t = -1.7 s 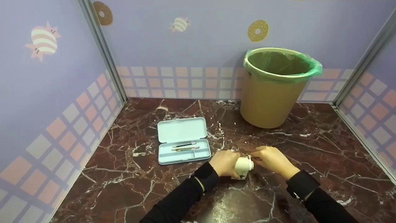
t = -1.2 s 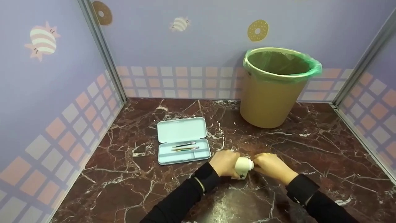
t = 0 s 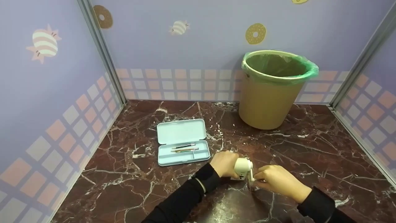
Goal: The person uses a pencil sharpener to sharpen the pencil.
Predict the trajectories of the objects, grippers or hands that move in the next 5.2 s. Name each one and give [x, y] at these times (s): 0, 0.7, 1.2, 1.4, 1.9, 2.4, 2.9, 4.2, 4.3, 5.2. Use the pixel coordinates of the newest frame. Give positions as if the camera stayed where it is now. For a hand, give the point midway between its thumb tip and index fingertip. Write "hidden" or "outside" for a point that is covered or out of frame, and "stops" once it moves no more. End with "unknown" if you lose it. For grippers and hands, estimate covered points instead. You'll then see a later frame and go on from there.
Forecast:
right hand: [253, 182] [254, 168] [253, 155] [252, 153] [250, 153] [252, 164] [251, 177] [254, 157] [253, 155] [251, 151]

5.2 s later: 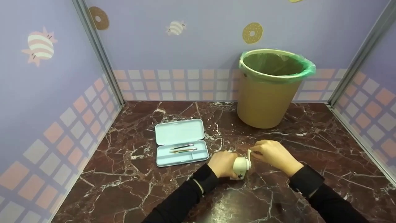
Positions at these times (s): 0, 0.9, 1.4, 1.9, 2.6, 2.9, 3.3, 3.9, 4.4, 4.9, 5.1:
cream hand-crank pencil sharpener: [240, 167] [240, 167] [241, 167] [241, 167] [247, 165] [251, 163] stops
left hand: [232, 168] [233, 168] [232, 168] [232, 168] [239, 166] [247, 164] [248, 164] [243, 154] [232, 157] stops
right hand: [249, 150] [248, 155] [249, 168] [248, 172] [249, 161] [251, 159] [253, 160] stops

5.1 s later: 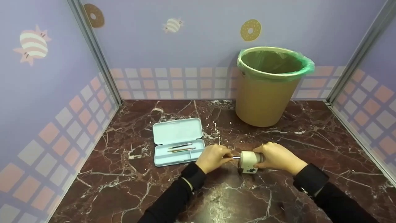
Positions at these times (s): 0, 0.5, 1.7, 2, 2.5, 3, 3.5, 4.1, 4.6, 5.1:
dark blue pencil: [234, 157] [233, 157] [232, 158] [231, 158] [231, 158] [229, 158] [217, 156] [228, 151] [232, 140] [233, 139]
left hand: [229, 156] [228, 155] [225, 156] [224, 156] [223, 156] [222, 156] [208, 156] [220, 152] [226, 146] [228, 146]
right hand: [253, 160] [254, 160] [254, 160] [254, 160] [254, 160] [253, 160] [252, 160] [253, 160] [252, 159] [247, 149]

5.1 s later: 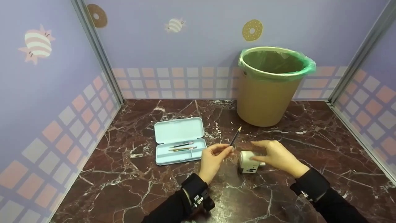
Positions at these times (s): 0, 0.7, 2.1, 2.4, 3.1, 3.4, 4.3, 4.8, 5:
dark blue pencil: [235, 139] [239, 138] [227, 148] [228, 147] [222, 151] [218, 151] [197, 143] [188, 144] [186, 145]
left hand: [229, 145] [232, 145] [226, 147] [223, 146] [213, 151] [194, 152] [162, 151] stops
right hand: [248, 148] [238, 137] [231, 146] [231, 146] [229, 149] [223, 148] [207, 141] [199, 140] [197, 142]

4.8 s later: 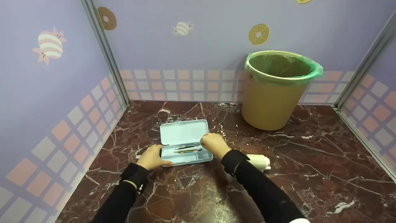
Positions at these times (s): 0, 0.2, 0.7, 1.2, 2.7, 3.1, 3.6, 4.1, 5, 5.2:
cream hand-crank pencil sharpener: [258, 163] [258, 163] [258, 163] [258, 163] [258, 163] [262, 165] [262, 165] [255, 156] [249, 150] [249, 149]
left hand: [167, 154] [167, 153] [167, 153] [167, 153] [167, 154] [167, 154] [168, 152] [207, 151] [236, 151] [235, 150]
right hand: [204, 142] [202, 144] [200, 143] [200, 142] [246, 155] [258, 159] [258, 160] [253, 151] [247, 145] [246, 145]

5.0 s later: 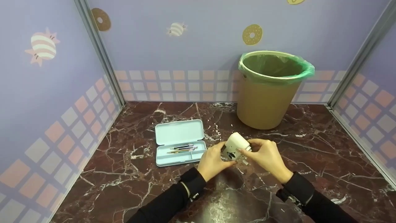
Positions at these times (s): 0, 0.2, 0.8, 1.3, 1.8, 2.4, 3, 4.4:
cream hand-crank pencil sharpener: [236, 147] [236, 147] [236, 157] [236, 160] [236, 150] [237, 146] [236, 146] [231, 163]
left hand: [230, 150] [229, 149] [229, 160] [229, 164] [227, 153] [230, 148] [230, 148] [225, 165]
right hand: [240, 144] [240, 144] [241, 149] [239, 154] [239, 142] [235, 141] [234, 143] [233, 165]

